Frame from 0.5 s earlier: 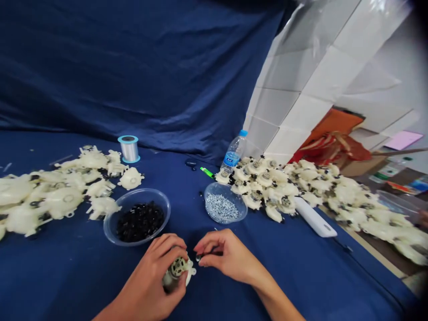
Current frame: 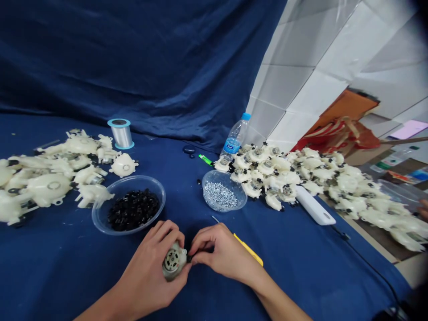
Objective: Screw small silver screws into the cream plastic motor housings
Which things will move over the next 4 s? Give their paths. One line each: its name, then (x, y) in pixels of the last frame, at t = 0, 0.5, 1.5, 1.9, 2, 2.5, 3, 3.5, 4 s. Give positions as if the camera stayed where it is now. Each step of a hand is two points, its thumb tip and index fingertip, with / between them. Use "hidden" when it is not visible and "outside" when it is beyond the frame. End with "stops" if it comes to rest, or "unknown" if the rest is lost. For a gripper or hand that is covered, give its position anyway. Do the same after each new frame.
small silver screw: hidden hidden hidden hidden hidden (230, 218) (207, 235) (193, 251) hidden
right hand: (191, 262)/(188, 259) (187, 264)/(195, 254) (214, 188)/(216, 187) (216, 184)/(220, 183) (225, 185)/(227, 187) (235, 220)/(221, 211) (207, 233)/(200, 235) (192, 251)/(191, 250) (186, 255)/(182, 262)

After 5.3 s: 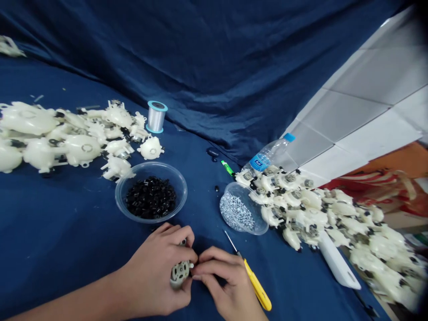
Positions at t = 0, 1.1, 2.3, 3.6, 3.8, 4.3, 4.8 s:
cream plastic motor housing: (181, 271) (179, 272) (179, 276) (182, 277) (183, 276) (186, 279) (188, 277)
yellow-handled screwdriver: (249, 271) (249, 271) (245, 300) (217, 299) (200, 286) (220, 283) (223, 279)
right hand: (199, 270)/(188, 277) (190, 273)/(198, 275) (255, 311)/(256, 309) (234, 307)/(224, 314) (223, 320)/outside (229, 289)/(229, 302) (224, 283)/(221, 286)

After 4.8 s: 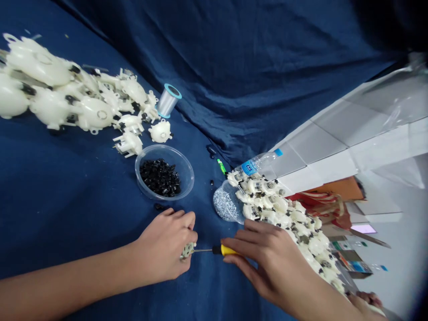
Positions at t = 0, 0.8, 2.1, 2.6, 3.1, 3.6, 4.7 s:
cream plastic motor housing: (188, 250) (187, 251) (184, 253) (184, 251) (180, 252) (180, 254) (185, 256)
yellow-handled screwdriver: (225, 250) (224, 256) (227, 264) (226, 257) (228, 268) (230, 264) (216, 265)
right hand: (228, 252)/(222, 255) (226, 261)/(233, 266) (229, 272)/(234, 282) (224, 256)/(224, 262) (230, 278)/(230, 277) (227, 266)/(220, 264) (210, 273)/(207, 275)

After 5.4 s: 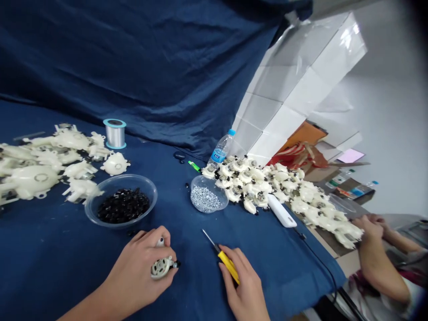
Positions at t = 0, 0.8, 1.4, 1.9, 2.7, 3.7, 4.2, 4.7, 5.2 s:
cream plastic motor housing: (161, 267) (160, 258) (163, 259) (166, 259) (168, 259) (170, 259) stops
yellow-handled screwdriver: (223, 258) (223, 256) (223, 256) (227, 250) (203, 254) (191, 250) (192, 252) (195, 246) (194, 245)
right hand: (222, 261)/(217, 247) (183, 264)/(177, 256) (202, 259)/(199, 256) (230, 257)/(221, 246) (220, 253)/(199, 249) (199, 248)/(200, 257) (195, 252)/(202, 264) (197, 250)/(198, 256) (197, 252)/(195, 251)

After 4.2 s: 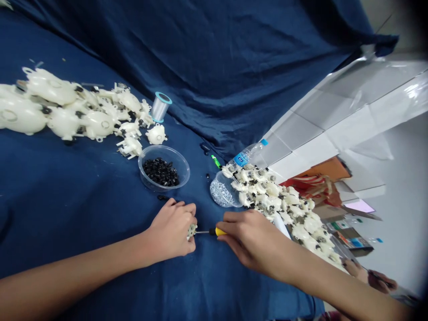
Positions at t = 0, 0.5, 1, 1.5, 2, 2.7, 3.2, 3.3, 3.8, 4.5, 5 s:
right hand: (223, 233)/(227, 245) (222, 232)/(222, 238) (222, 234)/(219, 232) (212, 227)/(220, 236) (217, 233)/(225, 241) (220, 233)/(214, 227) (211, 224)/(218, 235) (210, 225)/(218, 232) (213, 226)/(216, 234) (213, 224)/(216, 233) (214, 229)/(216, 237)

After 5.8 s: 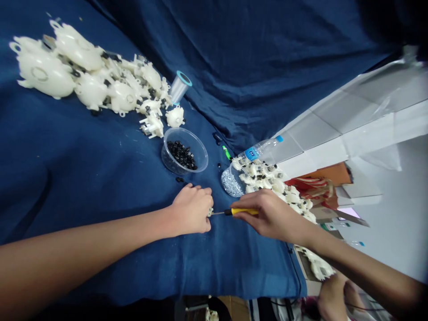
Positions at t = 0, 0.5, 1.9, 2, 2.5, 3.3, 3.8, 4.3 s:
left hand: (207, 219)/(205, 212) (207, 220)/(204, 213) (215, 198)/(206, 208) (214, 198)/(207, 207) (212, 199)/(210, 204) stops
right hand: (236, 214)/(231, 219) (235, 215)/(234, 212) (226, 214)/(236, 216) (226, 215)/(236, 216) (237, 218)/(241, 225) (230, 215)/(239, 222) (235, 219)/(234, 223) (231, 224)/(228, 213)

